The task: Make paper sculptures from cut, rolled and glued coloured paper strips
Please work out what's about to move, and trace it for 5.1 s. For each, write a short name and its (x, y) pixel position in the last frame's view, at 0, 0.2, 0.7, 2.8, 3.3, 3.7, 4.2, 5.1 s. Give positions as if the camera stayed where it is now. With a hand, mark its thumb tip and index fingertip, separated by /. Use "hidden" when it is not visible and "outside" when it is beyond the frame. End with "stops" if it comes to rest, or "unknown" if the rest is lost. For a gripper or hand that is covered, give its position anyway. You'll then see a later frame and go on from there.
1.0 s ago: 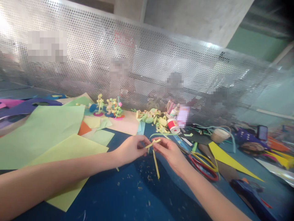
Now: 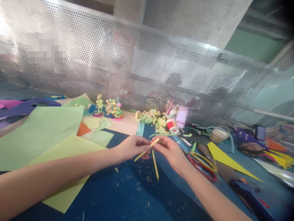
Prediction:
yellow rolled paper stick: (147, 150) (147, 150) (151, 152) (148, 156) stops
blue hot glue gun: (249, 195) (249, 195) (249, 195) hidden hidden (188, 164) (185, 160) (182, 159)
left hand: (152, 147)/(153, 150) (153, 148)/(153, 151) (157, 151)/(156, 153) (154, 153)/(153, 149) (155, 155)/(153, 151) stops
right hand: (155, 144)/(153, 140) (154, 146)/(152, 138) (186, 155)/(185, 156) unknown

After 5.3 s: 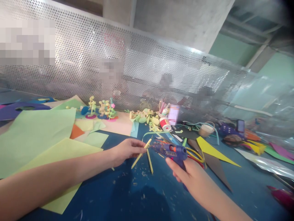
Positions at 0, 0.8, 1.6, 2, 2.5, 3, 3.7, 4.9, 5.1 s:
yellow rolled paper stick: (142, 153) (142, 151) (139, 153) (142, 155) (143, 157) (144, 159) (146, 156) (159, 143) (162, 143)
thin yellow paper stick: (150, 160) (150, 161) (148, 158) (150, 159) (150, 159) (150, 158) (150, 161) (141, 132) (141, 126)
blue hot glue gun: (171, 151) hidden (228, 180) stops
left hand: (148, 151)/(148, 149) (149, 150)/(150, 149) (146, 151)/(147, 154) (149, 152)/(148, 156) (149, 154)/(147, 158) (150, 154)/(151, 159) (149, 154)/(151, 157) (144, 135)/(143, 130) (140, 131)/(141, 126)

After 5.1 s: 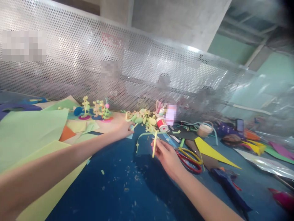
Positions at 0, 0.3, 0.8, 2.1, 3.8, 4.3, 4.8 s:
yellow rolled paper stick: (154, 145) (166, 140) (171, 133) (160, 141) (143, 155) (143, 154) (141, 150)
blue hot glue gun: (227, 184) (227, 184) (227, 184) (227, 184) hidden hidden (215, 160)
magenta paper disc: hidden (158, 150) (161, 149) hidden (140, 167) stops
left hand: (134, 132)/(135, 126) (139, 128)/(140, 124) (161, 151)/(160, 153) (141, 157)/(145, 157) (143, 160)/(142, 160) (143, 161)/(142, 161) (140, 157)/(141, 158)
right hand: (157, 140)/(153, 143) (165, 136)/(165, 132) (171, 134)/(168, 132) (159, 141)/(156, 142) (178, 161)/(181, 164) unknown

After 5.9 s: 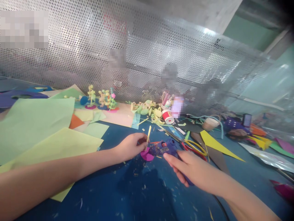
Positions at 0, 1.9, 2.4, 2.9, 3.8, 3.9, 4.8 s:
yellow rolled paper stick: (148, 138) (150, 141) (152, 144) stops
blue hot glue gun: (167, 150) (230, 153) (228, 161) (226, 166) (230, 177) stops
left hand: (147, 143)/(148, 146) (149, 148)/(151, 149) (149, 149)/(151, 151) (149, 150)/(151, 152) (141, 146)/(148, 146) stops
right hand: (165, 153)/(174, 170) (229, 154)/(218, 167) unknown

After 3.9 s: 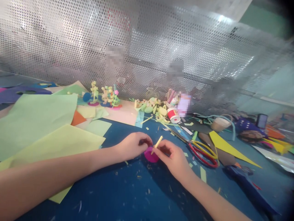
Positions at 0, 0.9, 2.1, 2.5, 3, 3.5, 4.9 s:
left hand: (145, 146)/(152, 147) (144, 145)/(153, 146) (154, 147)/(159, 144) (157, 151)/(159, 151) (156, 149)/(159, 151) (156, 150)/(158, 151) (159, 149)/(160, 149)
right hand: (155, 148)/(156, 151) (154, 150)/(154, 148) (155, 152)/(155, 154) (154, 153)/(157, 156) (168, 142)/(164, 136) (170, 135)/(168, 134) (162, 146)/(159, 144)

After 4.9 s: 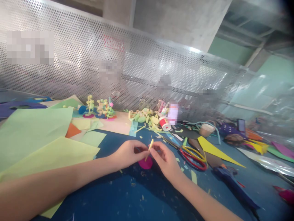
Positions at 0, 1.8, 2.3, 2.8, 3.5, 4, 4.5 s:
yellow rolled paper stick: (149, 149) (163, 138) (160, 139) stops
magenta paper disc: (146, 162) (158, 147) (158, 148) (157, 149) stops
pale yellow paper sheet: (54, 171) (54, 171) (48, 174) (78, 157) (127, 152) (126, 150) (127, 142)
left hand: (150, 152)/(151, 153) (81, 148)/(92, 140) (67, 162)/(90, 140) (88, 140)/(97, 132) (113, 136)/(115, 135) (107, 131)/(113, 133) (104, 125)/(112, 126)
right hand: (152, 149)/(149, 148) (162, 140)/(159, 139) (159, 145)/(160, 142) (161, 144)/(167, 146) (150, 159)/(153, 141) (146, 165)/(142, 163) (147, 164)/(151, 142)

